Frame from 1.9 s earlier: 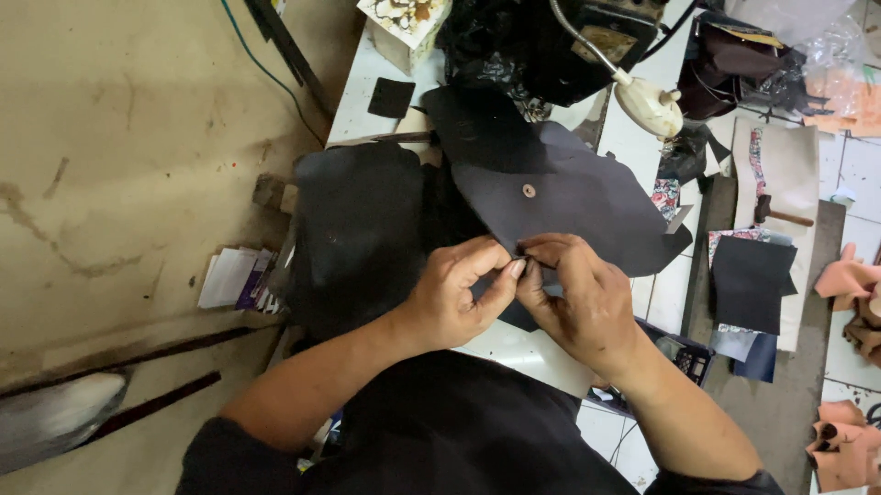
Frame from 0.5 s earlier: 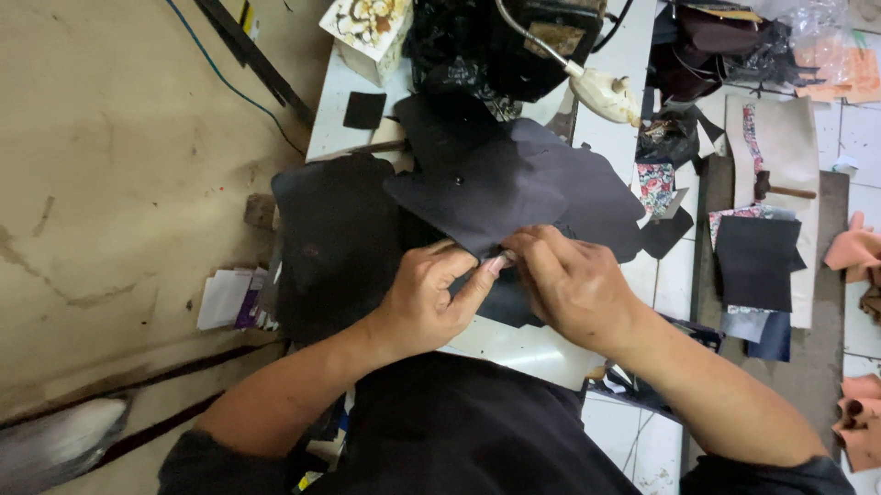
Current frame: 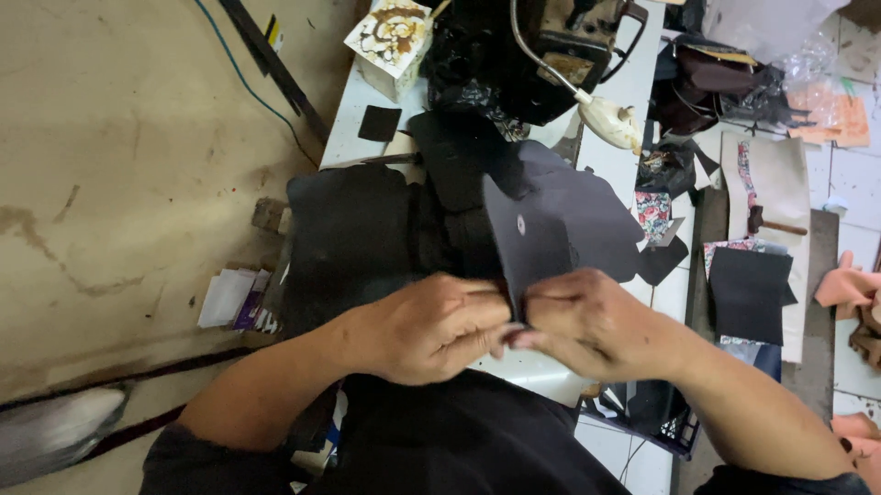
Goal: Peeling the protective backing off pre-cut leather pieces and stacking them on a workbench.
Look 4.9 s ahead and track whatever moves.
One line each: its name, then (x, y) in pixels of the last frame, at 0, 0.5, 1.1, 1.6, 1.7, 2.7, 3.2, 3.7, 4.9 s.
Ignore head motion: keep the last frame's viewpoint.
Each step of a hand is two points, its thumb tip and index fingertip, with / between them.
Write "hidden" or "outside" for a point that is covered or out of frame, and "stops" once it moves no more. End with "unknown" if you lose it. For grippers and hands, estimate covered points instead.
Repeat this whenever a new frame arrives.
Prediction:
dark leather piece with metal snap: (529, 254) (527, 337) (508, 293) (505, 282) (504, 278) (543, 325) (546, 303) (550, 299) (572, 305)
gray backing sheet with green stripe: hidden hidden (494, 296) (493, 287) (493, 285) (515, 329) (525, 314) (528, 301) (521, 301)
left hand: (506, 328)/(493, 347) (535, 382)/(526, 423) (510, 301)/(489, 338) (522, 304)/(483, 335) (518, 303)/(486, 347) (509, 337)/(481, 357) (526, 320)/(471, 336) (522, 303)/(491, 321) (502, 288)/(481, 309)
right hand: (512, 332)/(549, 348) (568, 372)/(577, 409) (525, 323)/(528, 341) (522, 309)/(528, 339) (528, 308)/(532, 341) (591, 334)/(609, 364) (557, 320)/(584, 332) (574, 298)/(559, 267) (596, 292)/(577, 288)

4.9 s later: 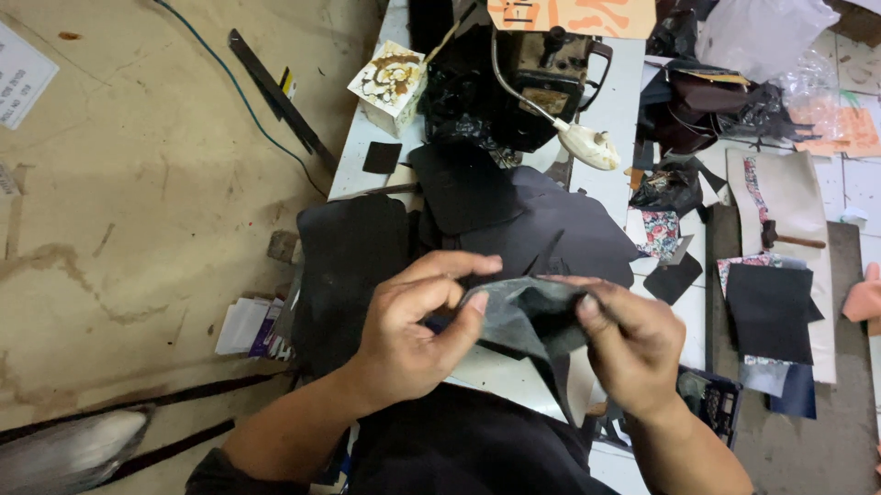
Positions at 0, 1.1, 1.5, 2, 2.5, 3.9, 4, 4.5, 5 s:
dark leather piece with metal snap: (553, 319) (526, 266) (530, 265) (513, 281) (509, 274) (525, 279) (520, 271) (525, 276) (537, 333)
gray backing sheet with green stripe: (507, 316) (485, 285) (483, 282) (477, 263) (483, 275) (469, 303) (470, 297) (479, 309) (484, 338)
left hand: (484, 302)/(467, 323) (491, 290)/(486, 285) (458, 262)/(476, 224) (460, 249)/(480, 229) (463, 269)/(491, 231) (450, 273)/(485, 242) (449, 268)/(486, 231) (467, 270)/(476, 263) (443, 295)/(472, 300)
right hand: (579, 307)/(563, 305) (530, 307)/(514, 266) (511, 309)/(499, 269) (524, 304)/(514, 279) (505, 320)/(504, 256) (501, 319)/(491, 295) (481, 311)/(475, 292) (521, 321)/(504, 294) (557, 322)/(541, 303)

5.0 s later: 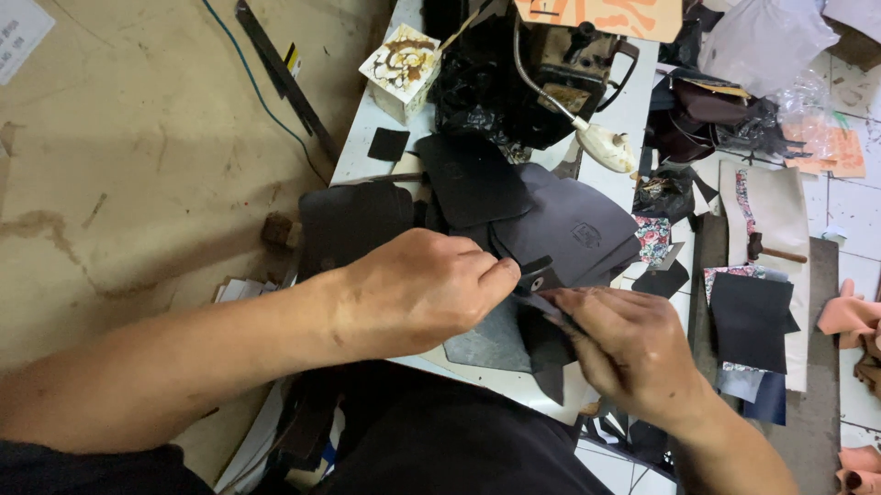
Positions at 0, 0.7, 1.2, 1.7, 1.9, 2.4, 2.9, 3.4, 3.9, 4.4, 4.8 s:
dark leather piece with metal snap: (548, 327) (581, 344) (548, 357) (570, 380) (555, 371) (610, 317) (574, 240) (615, 287) (555, 311) (537, 296) (586, 349)
gray backing sheet with green stripe: (493, 330) (499, 352) (495, 383) (506, 378) (508, 381) (482, 312) (492, 297) (482, 306) (514, 291) (494, 294) (492, 323)
left hand: (452, 284)/(482, 290) (491, 308)/(458, 314) (514, 330)/(491, 332) (515, 342)/(490, 348) (534, 354)/(509, 331) (466, 276)/(433, 302) (488, 299)/(499, 239) (470, 257)/(478, 258) (503, 289)/(520, 260) (535, 335)/(516, 222) (517, 306)/(479, 312)
right hand: (569, 318)/(554, 298) (604, 314)/(599, 301) (514, 344)/(557, 319) (562, 345)/(591, 355) (544, 328)/(587, 340) (636, 299)/(642, 327) (571, 328)/(566, 296) (677, 264)/(662, 274) (513, 294)/(567, 237) (517, 284)/(547, 285) (551, 308)/(594, 323)

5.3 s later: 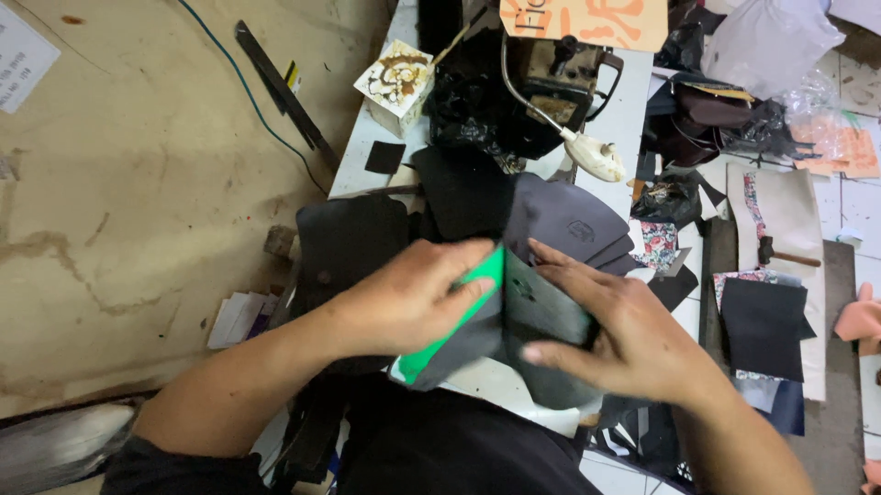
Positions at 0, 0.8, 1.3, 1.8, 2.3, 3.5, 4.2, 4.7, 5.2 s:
dark leather piece with metal snap: (551, 323) (490, 256) (556, 233) (593, 178) (518, 189) (615, 178) (522, 205) (538, 197) (517, 236)
gray backing sheet with green stripe: (457, 323) (421, 278) (434, 275) (419, 271) (399, 269) (410, 283) (402, 328) (412, 305) (390, 309)
left hand: (488, 281)/(487, 256) (510, 338)/(503, 288) (481, 326)/(472, 305) (457, 327)/(478, 307) (515, 343)/(509, 282) (485, 355)/(488, 330) (529, 314)/(508, 277) (493, 331)/(489, 344) (513, 330)/(524, 312)
right hand: (532, 355)/(536, 283) (529, 309)/(518, 266) (503, 294)/(511, 281) (581, 234)/(612, 295) (545, 245)/(539, 289) (584, 237)/(585, 276) (544, 249)/(534, 270) (574, 272)/(560, 258) (519, 279)/(549, 318)

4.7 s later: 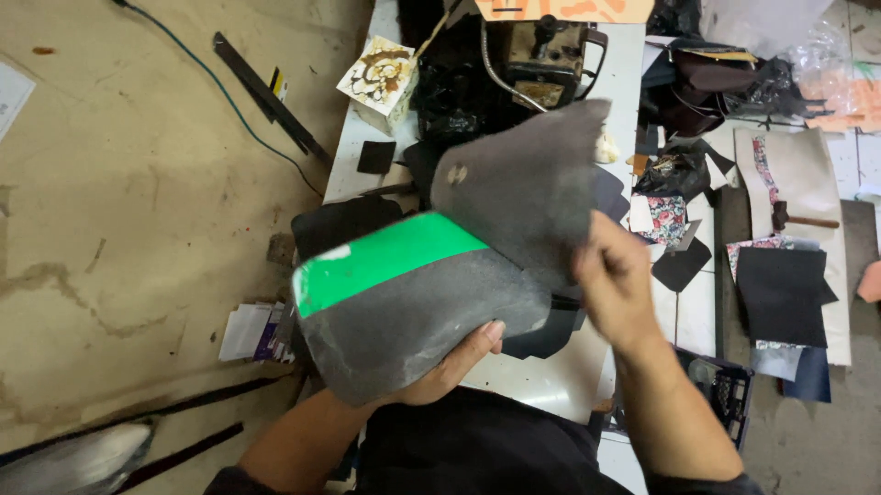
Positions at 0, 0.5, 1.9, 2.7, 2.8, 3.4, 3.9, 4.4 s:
dark leather piece with metal snap: (530, 186) (513, 226) (532, 236) (560, 222) (557, 229) (541, 265) (671, 188) (617, 120)
gray backing sheet with green stripe: (410, 305) (390, 310) (428, 300) (444, 304) (440, 295) (397, 277) (433, 315) (114, 368)
left hand: (494, 327)/(492, 339) (516, 323)/(527, 303) (508, 350)/(515, 330) (479, 369)/(494, 359) (462, 363)/(470, 375) (492, 312)/(486, 301) (487, 382)/(478, 350) (198, 383)/(232, 346)
right hand: (572, 261)/(558, 247) (518, 271)/(552, 308) (502, 263)/(513, 271) (542, 267)/(547, 235) (537, 267)/(549, 273) (481, 312)/(488, 279) (658, 219)/(686, 212) (639, 213)/(605, 119)

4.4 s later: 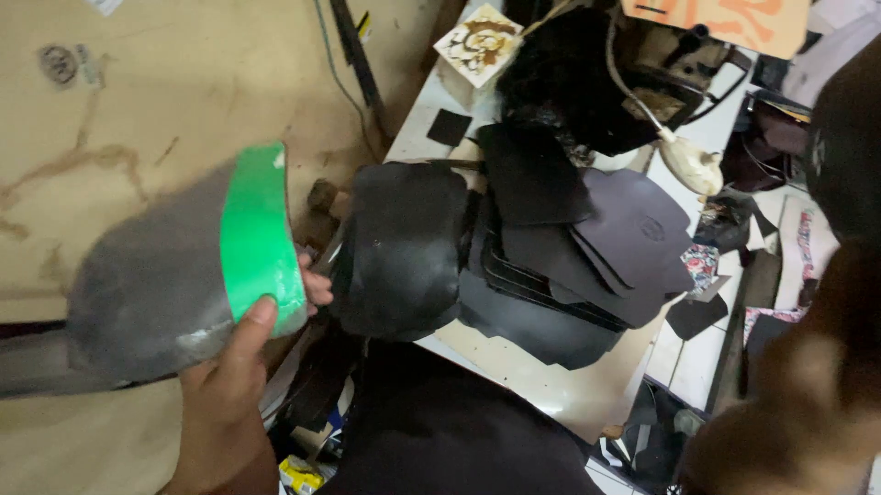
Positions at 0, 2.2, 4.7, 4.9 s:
gray backing sheet with green stripe: (193, 268) (757, 361) hidden (620, 331)
left hand: (269, 305)/(300, 277) (393, 281)/(398, 259) (495, 345)/(496, 319) (491, 343)/(499, 313)
right hand: (836, 248)/(819, 141) (782, 390)/(794, 372) (624, 344)/(613, 323) (622, 354)/(628, 337)

